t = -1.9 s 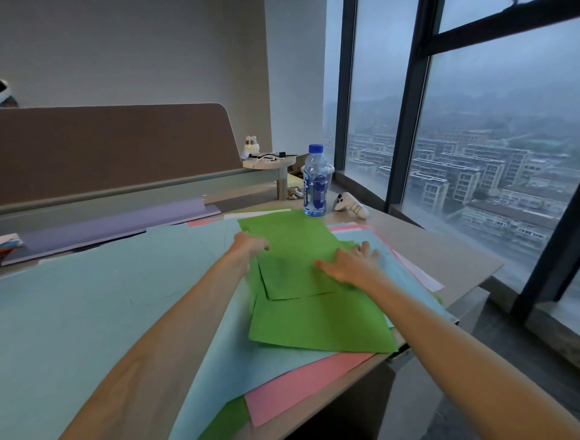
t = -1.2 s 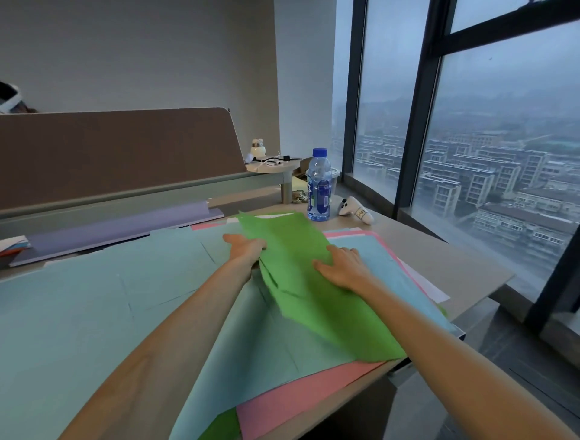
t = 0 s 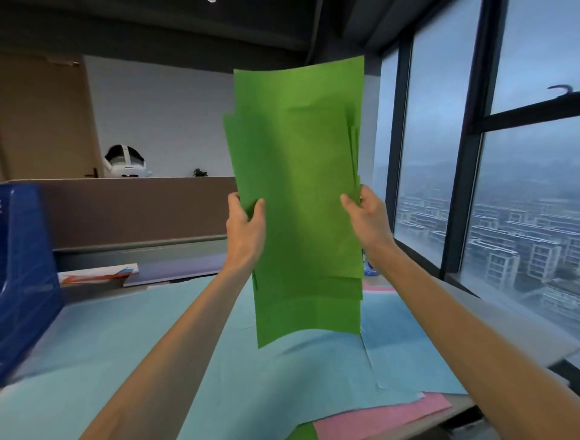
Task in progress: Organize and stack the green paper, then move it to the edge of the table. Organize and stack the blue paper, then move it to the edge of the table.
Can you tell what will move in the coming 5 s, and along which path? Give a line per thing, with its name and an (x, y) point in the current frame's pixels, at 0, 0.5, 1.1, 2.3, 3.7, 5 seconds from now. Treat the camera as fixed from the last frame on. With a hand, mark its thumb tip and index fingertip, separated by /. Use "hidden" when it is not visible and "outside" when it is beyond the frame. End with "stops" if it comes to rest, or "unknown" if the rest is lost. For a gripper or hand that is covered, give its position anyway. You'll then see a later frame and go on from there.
green paper stack: (302, 200) (303, 284) (141, 267) outside outside outside
blue paper stack: hidden hidden (139, 420) (139, 420) (128, 420) (158, 376)
left hand: (258, 200)/(253, 197) (259, 246)/(257, 242) (46, 270)/(49, 263) outside (27, 400)/outside (125, 344)/(108, 331)
right hand: (341, 196)/(340, 197) (336, 265)/(334, 253) (173, 225)/(182, 233) outside (116, 388)/(147, 355) (194, 331)/(208, 318)

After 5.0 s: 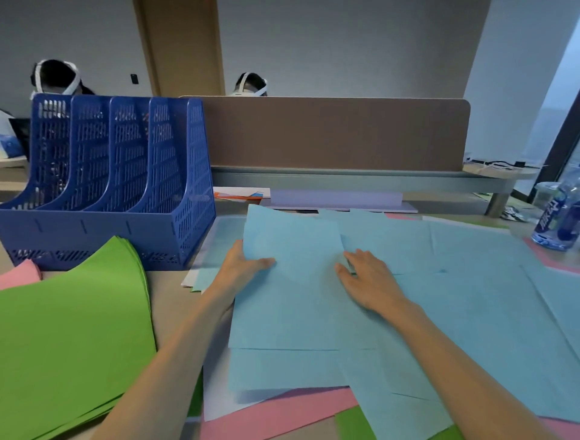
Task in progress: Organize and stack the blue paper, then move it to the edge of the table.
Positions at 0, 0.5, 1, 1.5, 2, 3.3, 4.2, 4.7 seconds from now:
blue paper stack: (295, 295) (299, 304) (302, 301) (303, 302) (300, 295) (296, 297) (299, 275) (289, 277)
left hand: (276, 260)/(260, 245) (276, 267)/(260, 253) (273, 266)/(259, 252) (263, 244)/(251, 249) (252, 277)/(249, 256) (246, 276)/(245, 260) (265, 226)/(255, 202) (232, 227)/(232, 208)
right hand: (337, 265)/(345, 255) (348, 259)/(352, 249) (412, 241)/(411, 249) (311, 304)/(320, 297) (375, 276)/(396, 262) (357, 230)/(371, 236) (334, 219)/(362, 206) (360, 257)/(378, 243)

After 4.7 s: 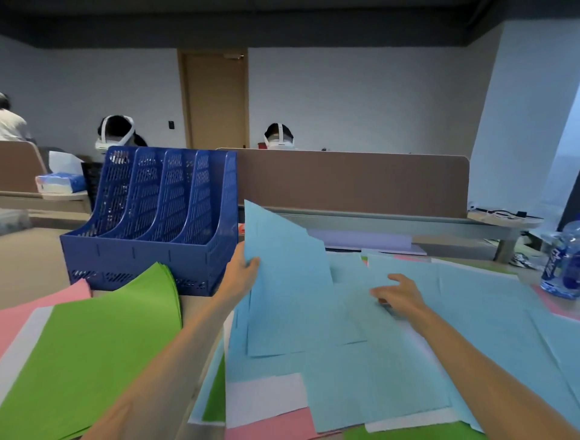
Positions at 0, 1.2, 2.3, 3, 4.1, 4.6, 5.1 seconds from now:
blue paper stack: (304, 308) (311, 330) (319, 207) (321, 249) (138, 344) (131, 351) (131, 351)
left hand: (256, 259)/(257, 243) (258, 293)/(258, 275) (273, 189)/(276, 180) (281, 254)/(279, 238) (79, 354)/(43, 323) (143, 314)/(147, 300) (272, 295)/(260, 290)
right hand: (369, 293)/(386, 282) (364, 295)/(358, 291) (349, 192)/(350, 186) (341, 260)/(341, 258) (190, 311)/(197, 297) (214, 301)/(224, 292) (298, 310)/(324, 289)

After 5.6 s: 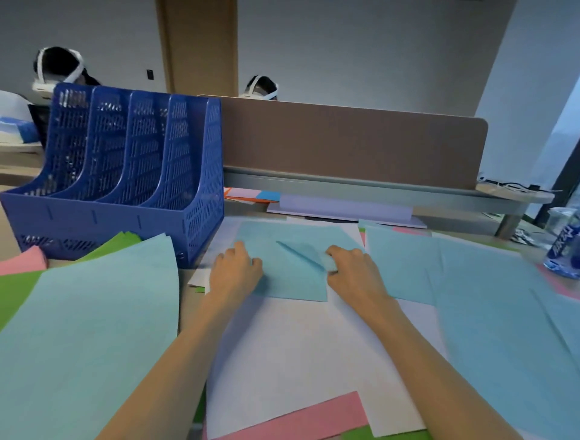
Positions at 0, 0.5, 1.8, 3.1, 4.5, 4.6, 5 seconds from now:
blue paper stack: (295, 259) (303, 263) (333, 260) (122, 306) (235, 428) (235, 428) hidden
blue paper stack: (507, 336) (507, 336) (507, 336) (507, 336) (507, 336) (570, 363) outside
left hand: (252, 259)/(243, 251) (257, 251)/(235, 242) (298, 248)/(288, 213) (85, 247)/(89, 225) (439, 293)/(421, 278) (459, 297)/(442, 288) (479, 302)/(465, 292)
right hand: (340, 268)/(331, 253) (335, 262)/(356, 255) (337, 245)/(343, 240) (213, 236)/(209, 218) (518, 308)/(530, 291) (542, 337)/(579, 328) outside

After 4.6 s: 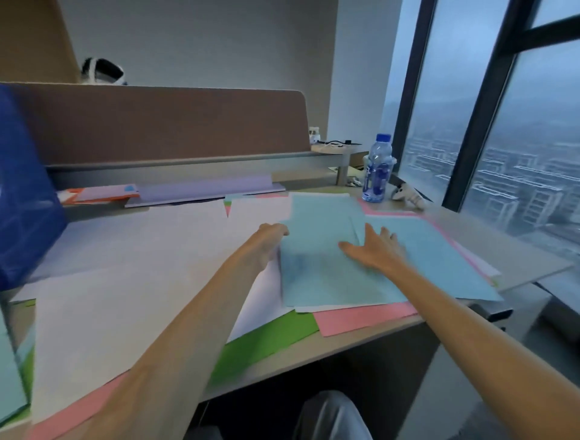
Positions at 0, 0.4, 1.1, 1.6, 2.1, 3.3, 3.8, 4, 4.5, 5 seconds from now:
blue paper stack: (353, 254) (360, 252) (347, 250) (334, 254) (319, 241) (327, 227) (338, 174) (343, 151) (338, 182) (255, 179)
left hand: (288, 233)/(281, 231) (304, 233)/(299, 230) (298, 229)/(291, 225) (307, 212)/(293, 219) (287, 213)/(279, 203) (297, 211)/(281, 215) (302, 182)/(303, 186) (302, 168)/(303, 157) (294, 171)/(286, 156) (200, 198)/(206, 189)
right hand: (343, 244)/(367, 232) (363, 239)/(370, 240) (365, 232)/(374, 232) (352, 224)/(360, 219) (341, 209)/(349, 208) (354, 213)/(356, 206) (370, 144)/(369, 133) (378, 131)/(385, 117) (367, 179)/(376, 168) (293, 180)/(290, 179)

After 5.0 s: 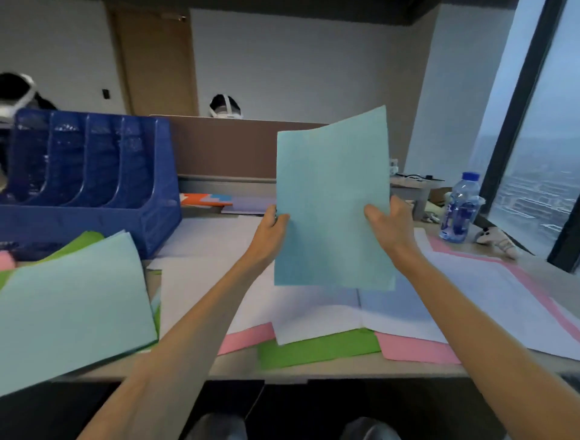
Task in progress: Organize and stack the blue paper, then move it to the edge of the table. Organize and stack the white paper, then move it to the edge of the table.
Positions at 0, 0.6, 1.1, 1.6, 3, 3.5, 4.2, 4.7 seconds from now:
blue paper stack: (333, 204) (61, 298) (50, 317) stops
white paper stack: (231, 304) (231, 304) (231, 304) (231, 304) (248, 299) (254, 289) (270, 300) (262, 276)
left hand: (285, 214)/(290, 207) outside outside (19, 284)/(21, 273) (199, 244)/(170, 238) (211, 241)/(181, 226) (241, 258)/(228, 249) (210, 229)/(217, 240)
right hand: (367, 209)/(364, 207) (115, 274)/(106, 269) (102, 287)/(118, 282) (115, 270)/(118, 265) (256, 271)/(264, 255) (277, 258)/(284, 248) (267, 256)/(273, 264) (284, 248)/(282, 246)

